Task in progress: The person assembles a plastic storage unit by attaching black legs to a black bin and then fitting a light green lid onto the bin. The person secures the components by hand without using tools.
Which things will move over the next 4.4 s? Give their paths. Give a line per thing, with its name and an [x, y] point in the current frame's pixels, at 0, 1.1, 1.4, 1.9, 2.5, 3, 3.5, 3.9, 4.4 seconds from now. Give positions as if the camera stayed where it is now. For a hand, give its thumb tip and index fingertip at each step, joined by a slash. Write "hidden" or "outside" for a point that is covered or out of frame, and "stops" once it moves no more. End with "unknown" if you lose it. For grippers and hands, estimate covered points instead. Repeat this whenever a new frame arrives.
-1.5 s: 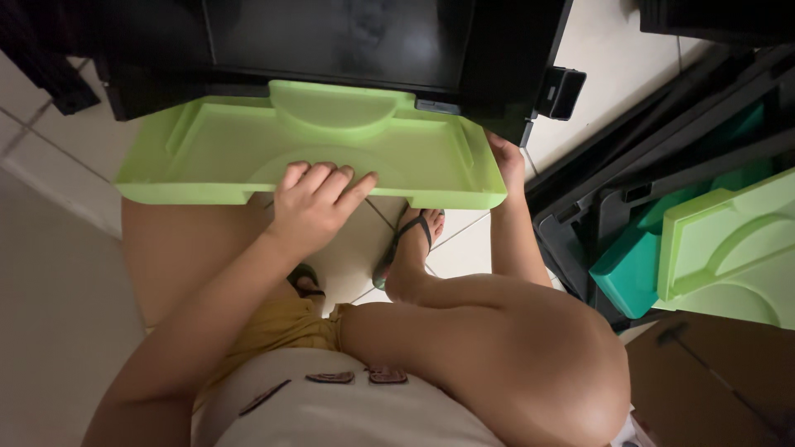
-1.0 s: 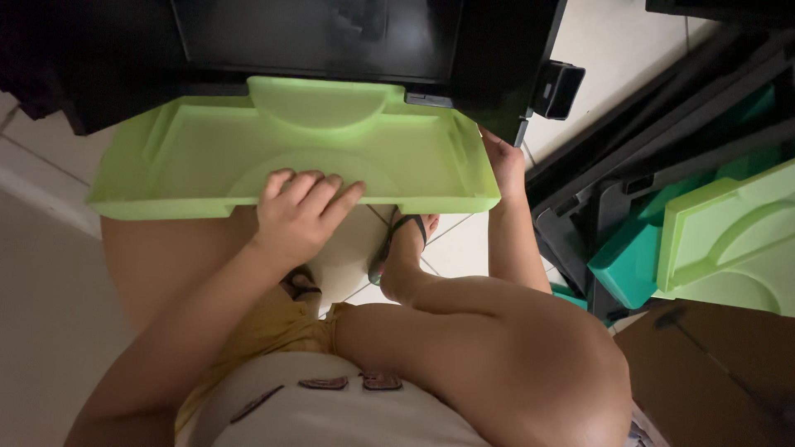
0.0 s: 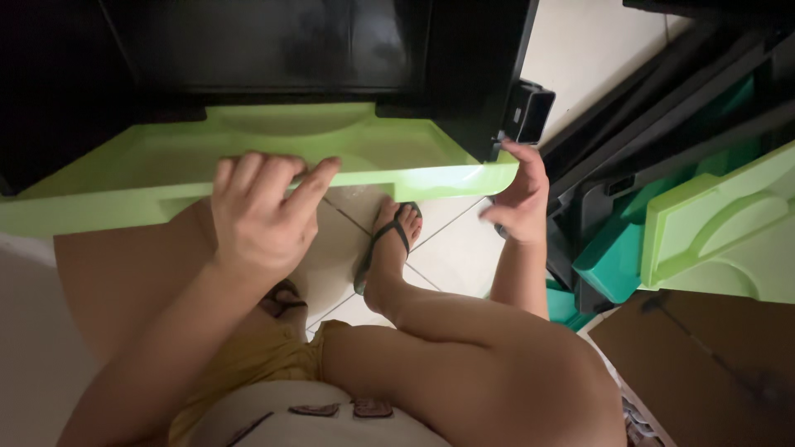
light green plastic lid panel: [267, 155] [282, 156] [281, 151] [254, 165] [154, 195] [65, 131] [25, 100] [37, 98] [64, 100]
black plastic bin with legs: [280, 43] outside outside outside [336, 56] [350, 55] [317, 24] [315, 25] [327, 21]
left hand: [306, 180]/[333, 158] [104, 201]/outside [66, 196]/[11, 148] [57, 176]/outside [41, 61]/outside outside outside outside outside
right hand: [482, 217]/[502, 151] [466, 154]/[510, 113] [474, 156]/[524, 88] [467, 160]/[475, 129] [371, 315]/[350, 296] outside outside outside outside

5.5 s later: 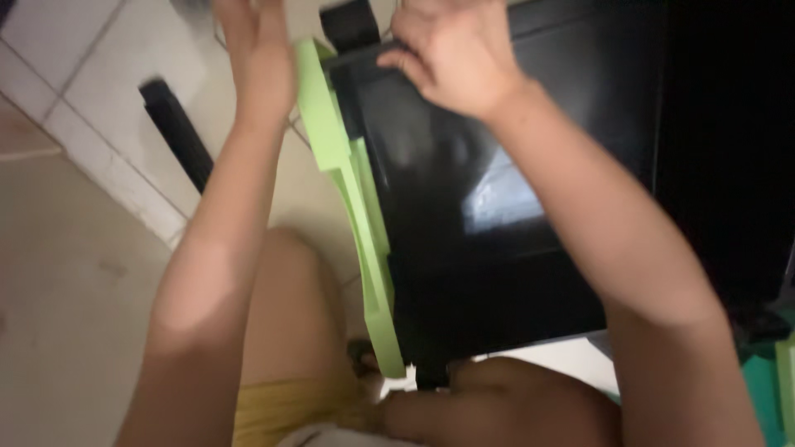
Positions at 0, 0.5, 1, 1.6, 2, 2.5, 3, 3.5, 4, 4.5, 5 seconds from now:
light green plastic lid panel: [354, 209] [346, 213] [353, 228] [361, 245] [366, 242] [371, 244] [371, 245] [366, 243] [357, 167] [366, 166] [394, 188]
black plastic bin with legs: [547, 174] [552, 198] [504, 226] [498, 242] [506, 243] [513, 248] [512, 249] [510, 245] [547, 166] [556, 150] [558, 189]
left hand: outside [309, 159]/[338, 153] [328, 242]/[336, 230] [377, 316]/[362, 277] [380, 311]/[362, 272] [385, 312]/[369, 278] [388, 311]/[372, 275] [386, 309]/[368, 278] [381, 250]/[324, 190] [336, 44]/outside [353, 147]/[351, 152]

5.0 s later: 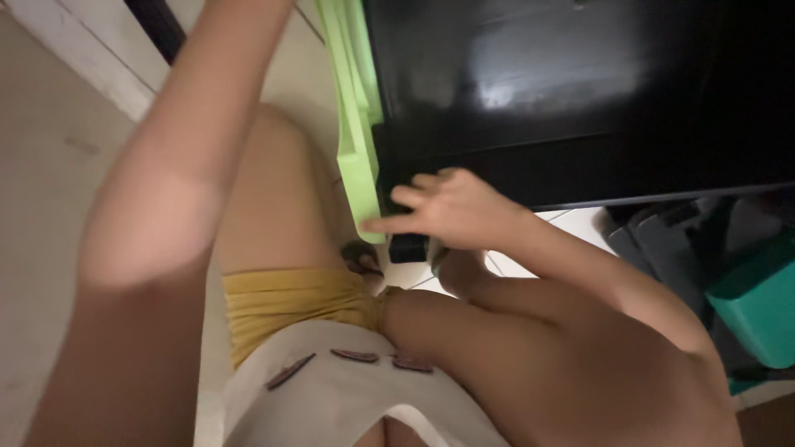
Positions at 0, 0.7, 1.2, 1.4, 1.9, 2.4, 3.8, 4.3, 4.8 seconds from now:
light green plastic lid panel: [353, 87] [331, 95] [326, 77] [300, 43] [282, 6] [298, 43] [305, 13] outside [313, 43]
black plastic bin with legs: [571, 62] [535, 78] [536, 66] outside outside [583, 24] outside outside [611, 39]
left hand: [285, 29]/[285, 38] [333, 195]/[340, 202] [364, 159]/[355, 172] [261, 38]/[258, 40] outside outside outside outside outside
right hand: [422, 216]/[381, 221] [422, 214]/[426, 210] [424, 206]/[431, 203] [425, 201]/[434, 198] [423, 200]/[432, 181] [791, 109]/[787, 108] [730, 93]/[725, 91] [743, 80]/[739, 76] [754, 71]/[752, 68]

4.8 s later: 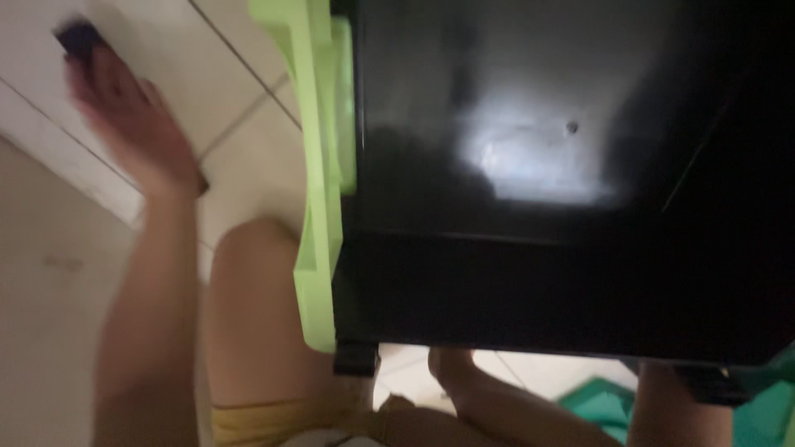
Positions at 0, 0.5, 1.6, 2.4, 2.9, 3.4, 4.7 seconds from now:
light green plastic lid panel: [318, 137] [324, 143] [306, 109] [285, 93] [287, 95] [285, 93] [299, 95]
black plastic bin with legs: [571, 149] [565, 161] [556, 123] [543, 136] [536, 130] [533, 123] [522, 113]
left hand: [118, 92]/[134, 53] [318, 156]/[330, 143] [295, 137]/[311, 133] outside outside outside outside
right hand: [687, 186]/[685, 182] [682, 180]/[680, 175] [702, 179]/[700, 172] [713, 178]/[711, 171] [748, 183]/[747, 175] unknown

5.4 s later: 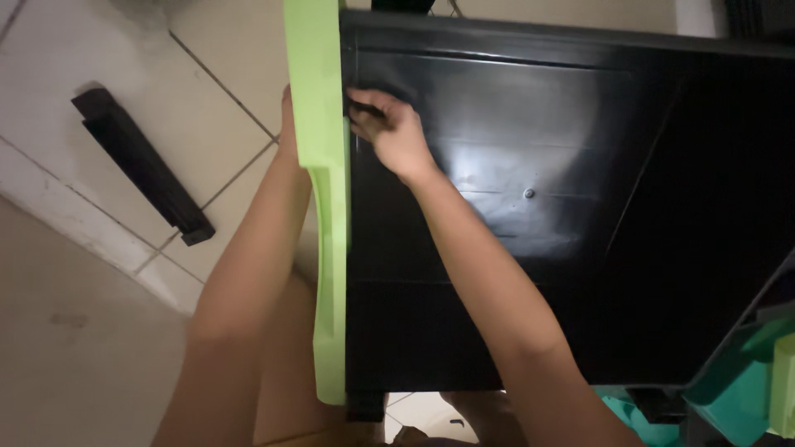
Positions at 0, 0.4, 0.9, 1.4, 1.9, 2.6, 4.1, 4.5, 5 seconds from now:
light green plastic lid panel: [325, 192] [308, 202] [312, 206] [314, 216] [310, 219] [314, 224] [316, 235] [312, 228] [310, 218]
black plastic bin with legs: [547, 205] [545, 210] [552, 209] [566, 230] [575, 231] [591, 242] [599, 245] [577, 236] [580, 231]
left hand: [321, 75]/[331, 79] [307, 63]/[317, 64] [300, 68]/[310, 66] [304, 69]/[314, 65] [297, 67]/[304, 59] [289, 60]/[312, 30] [171, 120]/[218, 100] [271, 103]/[307, 96] [284, 118]/[311, 111]
right hand: [360, 114]/[349, 84] [364, 147]/[379, 86] [355, 147]/[354, 110] [409, 93]/[436, 70] [378, 102]/[402, 95] [404, 121]/[438, 109] [405, 156]/[443, 153] [415, 134]/[437, 120] [429, 124]/[455, 103]

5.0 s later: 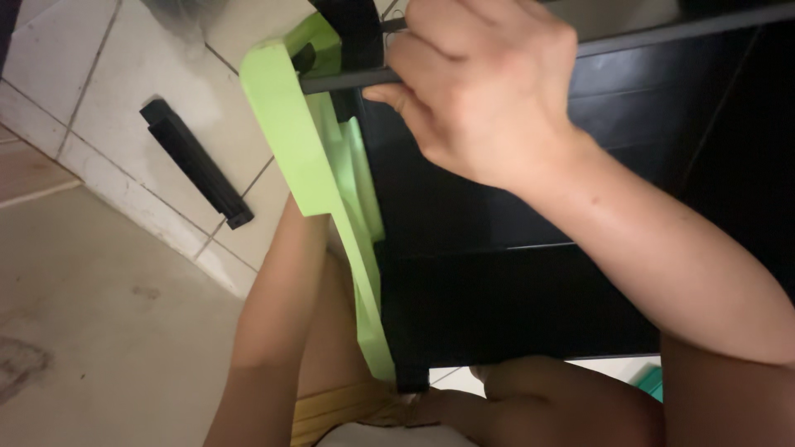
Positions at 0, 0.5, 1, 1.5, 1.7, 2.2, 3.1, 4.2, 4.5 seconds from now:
light green plastic lid panel: [329, 205] [327, 210] [333, 218] [366, 235] [362, 229] [359, 183] [380, 202] [385, 249] [388, 268]
black plastic bin with legs: [565, 205] [575, 215] [568, 201] [579, 193] [578, 192] [569, 161] [570, 171] [620, 250] [634, 257]
left hand: [296, 108]/[325, 100] [307, 104]/[331, 101] [307, 103]/[325, 102] [353, 125]/[366, 132] [352, 127]/[363, 134] [325, 79]/[326, 83] [337, 190]/[341, 164] [339, 287]/[389, 266] [348, 303]/[375, 268]
right hand: [399, 100]/[420, 74] [395, 136]/[426, 121] [377, 141]/[376, 136] [366, 126]/[364, 138] [356, 126]/[360, 139] [375, 112]/[367, 91] [435, 179]/[442, 146] [453, 349]/[449, 328] [464, 336]/[452, 314]

